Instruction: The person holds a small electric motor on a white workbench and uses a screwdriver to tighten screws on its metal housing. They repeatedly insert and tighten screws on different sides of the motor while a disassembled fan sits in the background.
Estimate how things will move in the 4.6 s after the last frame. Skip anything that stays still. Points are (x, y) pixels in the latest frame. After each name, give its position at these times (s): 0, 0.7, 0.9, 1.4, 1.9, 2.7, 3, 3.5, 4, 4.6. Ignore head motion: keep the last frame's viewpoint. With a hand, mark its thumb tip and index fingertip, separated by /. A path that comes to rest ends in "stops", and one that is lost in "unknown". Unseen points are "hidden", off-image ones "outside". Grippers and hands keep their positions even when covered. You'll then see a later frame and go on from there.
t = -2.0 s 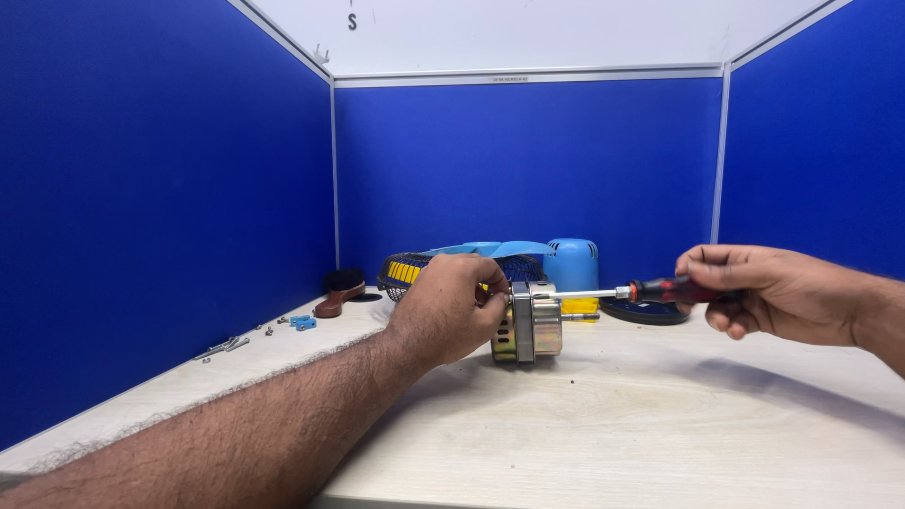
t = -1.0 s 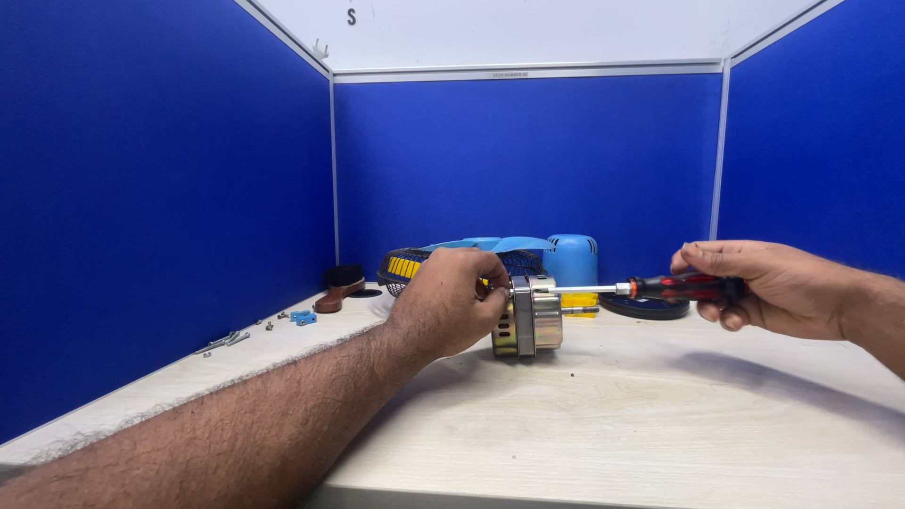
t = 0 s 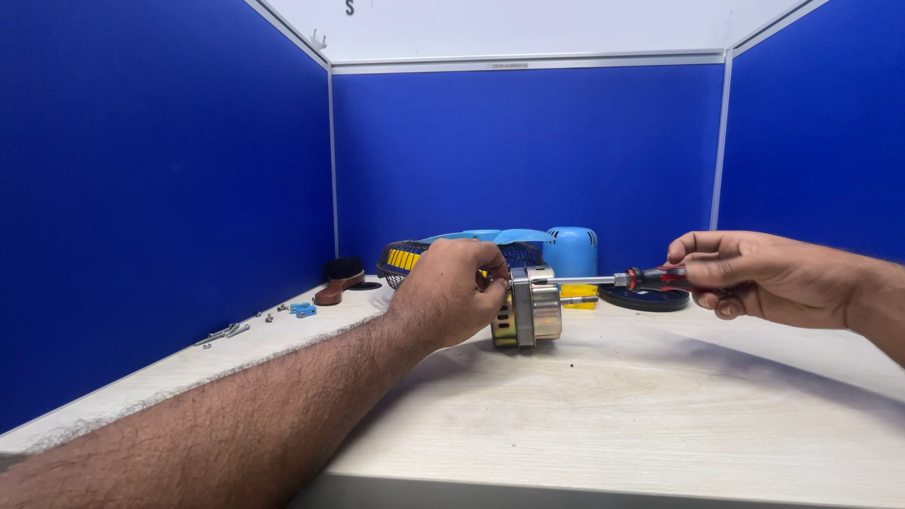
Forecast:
screwdriver with red and black handle: (643, 279) (639, 268) (640, 276) (643, 280) (639, 275) (642, 270) (645, 280) (643, 283) (641, 272) (657, 253)
right hand: (698, 263)/(686, 266) (697, 256)/(688, 255) (692, 238)/(677, 268) (693, 249)/(682, 278) (692, 261)/(685, 257) (695, 258)/(683, 257) (700, 241)/(674, 270) (684, 252)/(678, 279) (684, 252)/(679, 265) (704, 222)/(689, 245)

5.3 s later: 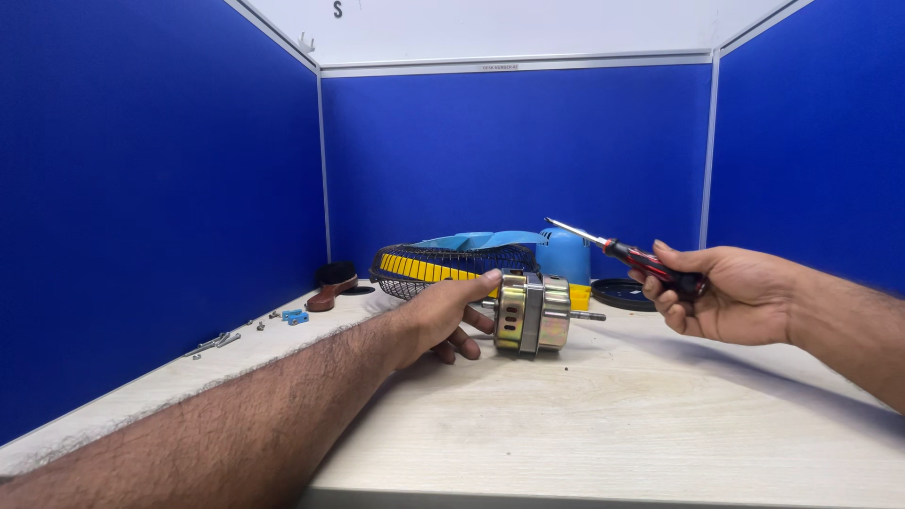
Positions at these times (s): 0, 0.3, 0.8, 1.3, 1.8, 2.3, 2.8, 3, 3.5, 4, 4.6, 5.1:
small metal electric motor: (532, 312) (524, 314) (530, 308) (535, 317) (514, 331) stops
screwdriver with red and black handle: (622, 253) (557, 264) (552, 223) (575, 253) (626, 216) (632, 261) (637, 296) (645, 307) (659, 331) stops
long silver screw: hidden hidden hidden hidden hidden hidden hidden hidden (415, 259) (500, 233) (527, 249) (533, 249)
left hand: (488, 277)/(480, 292) (504, 276)/(497, 307) (521, 347)/(498, 273) (541, 338)/(511, 283) (294, 298)/(273, 294) (214, 331)/(191, 333) (241, 336)/(227, 338) (269, 307)/(257, 313) (403, 256)/(408, 258) (495, 230)/(499, 233) (195, 333)/(177, 331) (270, 357)/(264, 339)
right hand: (662, 242)/(640, 279) (582, 269)/(587, 301) (562, 303)/(557, 281) (575, 315)/(560, 286) (633, 261)/(652, 275) (657, 291)/(678, 301) (667, 315)/(696, 315) (670, 327)/(698, 318) (661, 302)/(674, 282) (501, 243)/(497, 231) (531, 249)/(530, 241) (538, 251)/(539, 244)

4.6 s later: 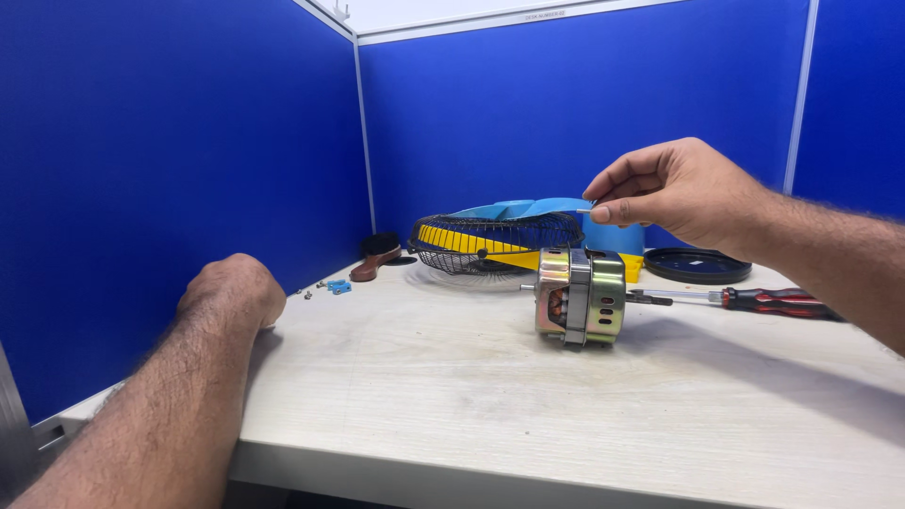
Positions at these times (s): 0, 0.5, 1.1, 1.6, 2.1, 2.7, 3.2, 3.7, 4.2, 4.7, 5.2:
small metal electric motor: (580, 296) (580, 296) (580, 296) (580, 296) (644, 284) (648, 280) (639, 280) (632, 279) stops
long silver screw: (588, 211) (594, 211) (655, 215) (650, 247) (641, 255) (644, 257) (632, 252) (625, 255) stops
left hand: (263, 299)/(247, 297) (330, 322)/(323, 306) (450, 267)/(451, 271) (559, 215)/(573, 227) (603, 249)/(610, 249) (614, 253)/(618, 247) (596, 248)/(601, 238) (593, 252)/(599, 242) (588, 250)/(602, 245) (589, 245)/(601, 234) (585, 245)/(585, 251)
right hand: (593, 210)/(591, 202) (601, 213)/(600, 205) (660, 211)/(655, 211) (662, 235)/(657, 245) (653, 256)/(654, 256) (674, 260)/(650, 258) (645, 258)/(622, 250) (641, 268)/(649, 259) (635, 269)/(639, 260) stops

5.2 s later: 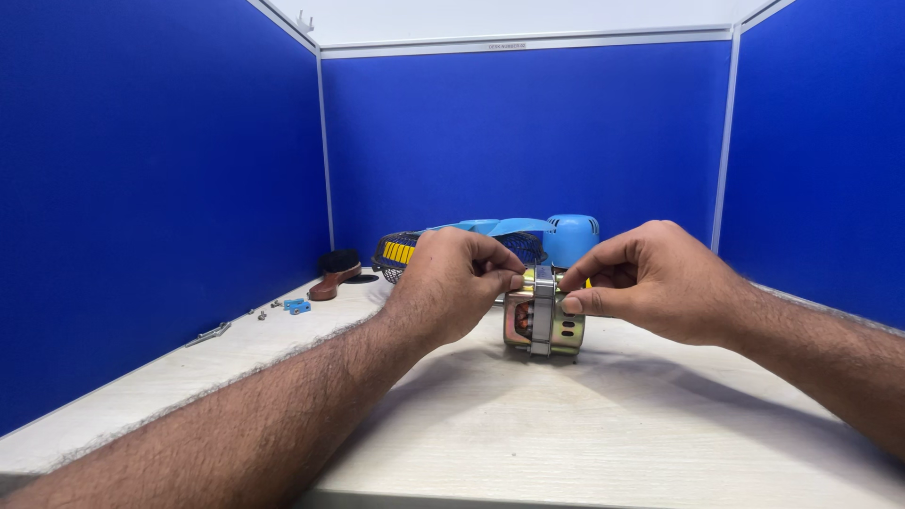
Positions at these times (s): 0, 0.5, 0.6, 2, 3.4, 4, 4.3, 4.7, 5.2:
right hand: (561, 305)/(564, 293) (556, 297)/(565, 291) (556, 298)/(565, 292) (552, 294)/(563, 291) (549, 292)/(569, 294) (548, 289)/(569, 293) (547, 286)/(576, 291) (557, 287)/(579, 299) (556, 284)/(576, 299)

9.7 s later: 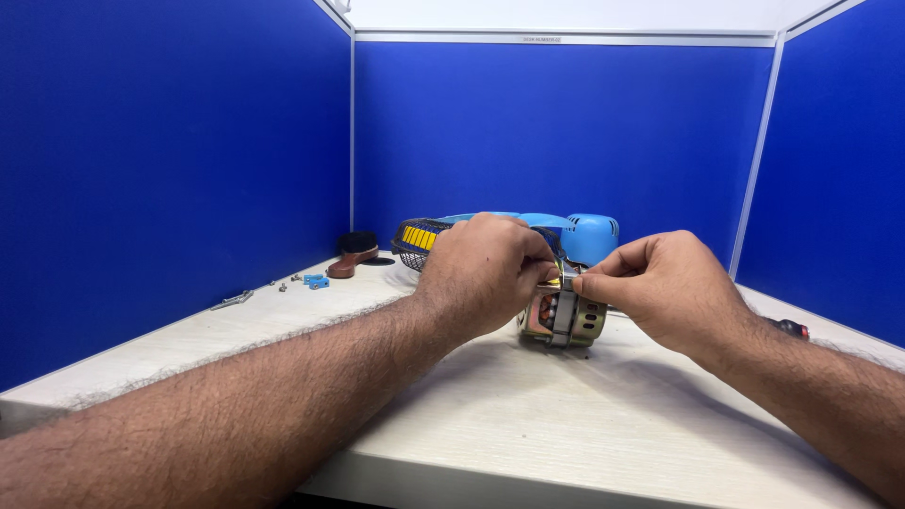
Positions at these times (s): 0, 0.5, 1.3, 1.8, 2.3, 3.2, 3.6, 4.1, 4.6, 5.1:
screwdriver with red and black handle: (786, 328) (786, 328) (786, 328) (786, 328) (758, 304) (725, 275) (696, 290) (695, 295) stops
right hand: (575, 283)/(599, 301) (576, 280)/(598, 299) (572, 279)/(596, 298) (574, 280)/(595, 298) (589, 271)/(600, 282) (730, 287)/(731, 290) (702, 300)/(695, 295) (697, 300)/(695, 298) (715, 312)/(695, 294) (728, 294)/(719, 284)

